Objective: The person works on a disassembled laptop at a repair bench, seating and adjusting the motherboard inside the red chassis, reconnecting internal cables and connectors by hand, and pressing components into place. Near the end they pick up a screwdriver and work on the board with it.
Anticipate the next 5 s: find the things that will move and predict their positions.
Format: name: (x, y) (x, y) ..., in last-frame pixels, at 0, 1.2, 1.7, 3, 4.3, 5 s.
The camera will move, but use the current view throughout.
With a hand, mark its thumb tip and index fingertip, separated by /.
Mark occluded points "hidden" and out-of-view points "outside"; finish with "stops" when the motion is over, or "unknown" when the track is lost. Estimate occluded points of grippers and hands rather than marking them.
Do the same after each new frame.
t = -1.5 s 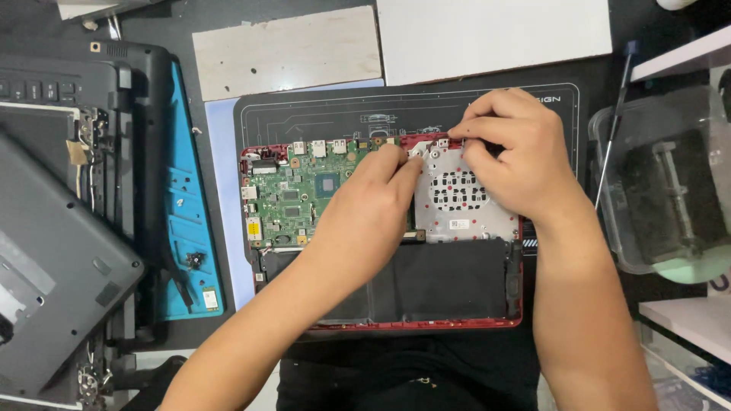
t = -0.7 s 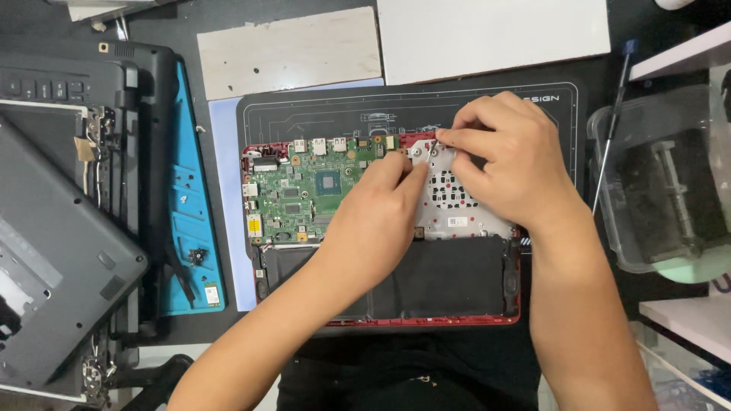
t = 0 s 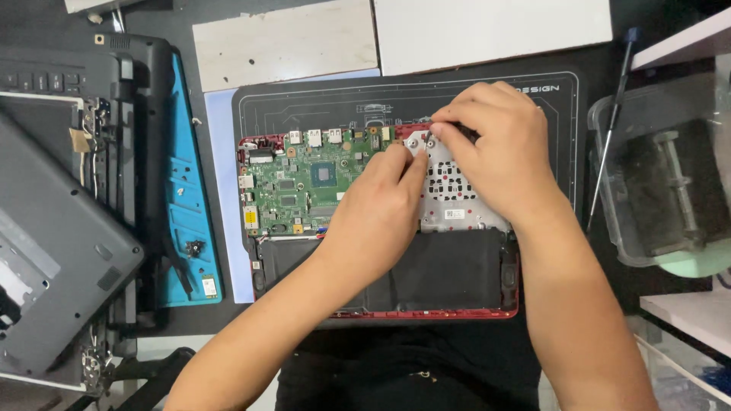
thin black and white antenna cable: (428, 140) (409, 147) (400, 142) stops
left hand: (409, 194)/(424, 154) (370, 179)/(387, 152) (368, 152)/(380, 133) (384, 175)/(390, 159) (350, 183)/(337, 163) (373, 174)/(370, 160)
right hand: (436, 128)/(440, 118) (439, 139)/(424, 134) (432, 150)/(417, 147) (426, 158)/(410, 133) (512, 101)/(498, 89) (431, 149)/(423, 140)

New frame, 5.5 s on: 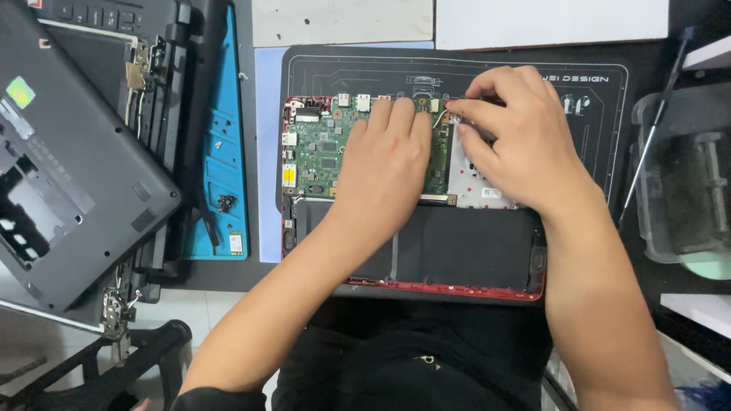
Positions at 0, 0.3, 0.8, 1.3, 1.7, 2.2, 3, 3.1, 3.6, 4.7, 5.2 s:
thin black and white antenna cable: (442, 115) (444, 106) (444, 118) (457, 141) (465, 145) stops
left hand: (414, 149)/(416, 139) (404, 129)/(411, 113) (415, 152)/(426, 127) (446, 204)/(413, 145) (436, 205)/(411, 147) (483, 206)/(473, 136) (481, 220)/(469, 168) (472, 241)/(463, 193) (370, 330)/(374, 316) (365, 284)/(329, 232) (364, 282)/(329, 229)
right hand: (463, 130)/(455, 114) (461, 124)/(457, 111) (465, 130)/(456, 117) (483, 128)/(474, 125) (594, 165)/(576, 158) (566, 230)/(572, 220) (566, 218)/(573, 213) (566, 218)/(571, 215) (556, 223)/(561, 223) (540, 236)/(559, 207) (554, 217)/(567, 201)

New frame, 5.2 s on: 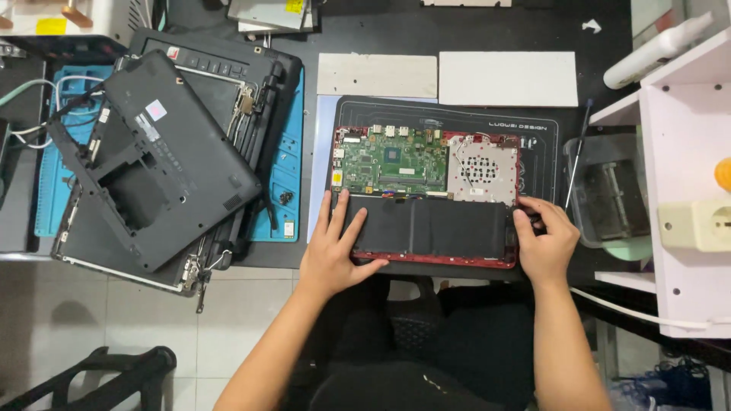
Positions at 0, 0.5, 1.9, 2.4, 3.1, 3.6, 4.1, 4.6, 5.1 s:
left hand: (385, 260)/(365, 211) (378, 254)/(366, 214) (380, 264)/(346, 218) (363, 255)/(348, 228) (352, 254)/(338, 227) (359, 260)/(345, 230) (345, 257)/(334, 232) (347, 260)/(338, 236) (312, 245)/(330, 224)
right hand: (518, 212)/(524, 200) (525, 207)/(527, 199) (481, 276)/(512, 240) (477, 275)/(506, 244) (512, 231)/(521, 209) (506, 231)/(520, 210) (522, 255)/(517, 241) (538, 258)/(519, 245) (520, 262)/(533, 236)

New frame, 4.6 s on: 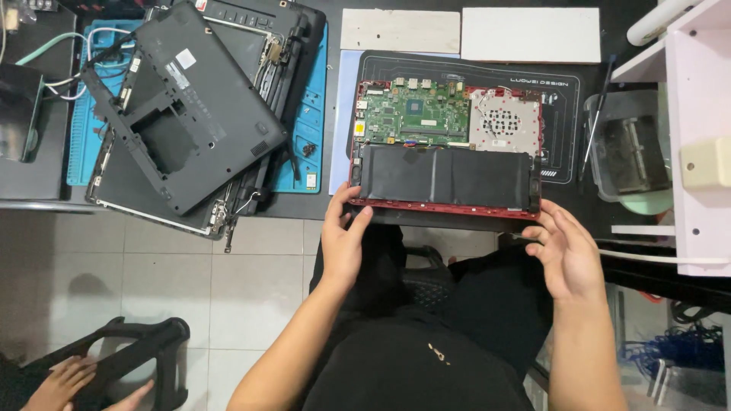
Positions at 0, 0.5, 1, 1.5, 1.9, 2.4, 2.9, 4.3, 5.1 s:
red laptop with exposed motherboard: (448, 147) (449, 144) (446, 141) (453, 141) (459, 135) (461, 121) (472, 111) (459, 126) (454, 152)
left hand: (370, 211)/(361, 191) (337, 196)/(353, 179) (347, 192)/(365, 171) (342, 210)/(366, 172) (398, 227)/(413, 207) (389, 217)/(401, 198) (398, 194)/(374, 160) (411, 199)/(398, 171) (361, 223)/(356, 214)
right hand: (556, 212)/(537, 202) (539, 216)/(551, 192) (470, 215)/(527, 177) (471, 197)/(461, 173) (478, 189)/(468, 163) (484, 168)/(472, 140) (494, 144)/(484, 119) (478, 179)/(470, 152) (463, 220)/(458, 196)

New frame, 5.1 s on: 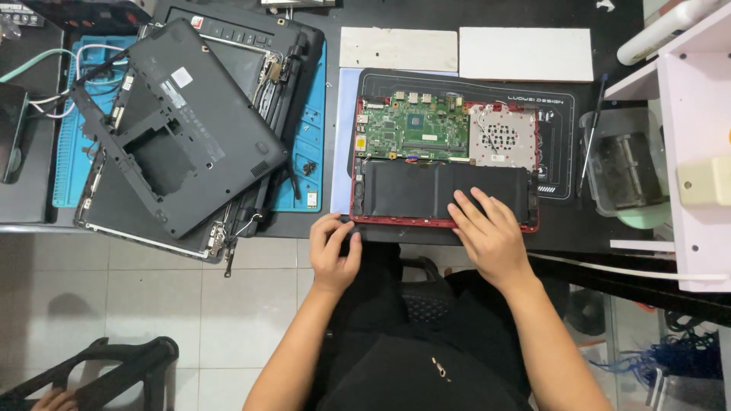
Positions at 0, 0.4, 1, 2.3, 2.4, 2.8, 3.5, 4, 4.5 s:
left hand: (356, 234)/(351, 224) (399, 214)/(390, 179) (402, 209)/(387, 164) (406, 183)/(387, 140) (406, 183)/(387, 139) (406, 181)/(386, 138) (404, 179)/(384, 138) (368, 115)/(355, 87) (369, 117)/(352, 85)
right hand: (457, 230)/(452, 206) (442, 238)/(447, 209) (408, 130)/(410, 92) (380, 106)/(380, 102) (380, 105)/(381, 103) (386, 106)/(384, 103) (384, 100)/(381, 96) (392, 98)/(387, 87) (393, 98)/(386, 89)

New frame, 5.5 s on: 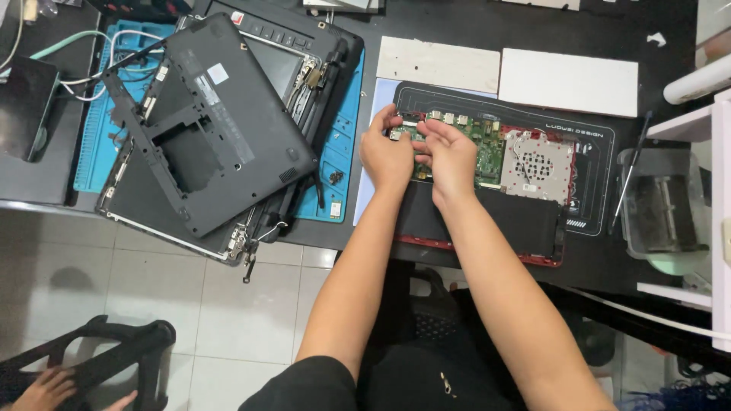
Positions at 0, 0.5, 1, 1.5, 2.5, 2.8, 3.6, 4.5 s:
left hand: (405, 129)/(391, 101) (398, 127)/(389, 106) (398, 127)/(383, 106) (395, 123)/(382, 105) (368, 96)/(384, 101) (366, 98)/(384, 101) stops

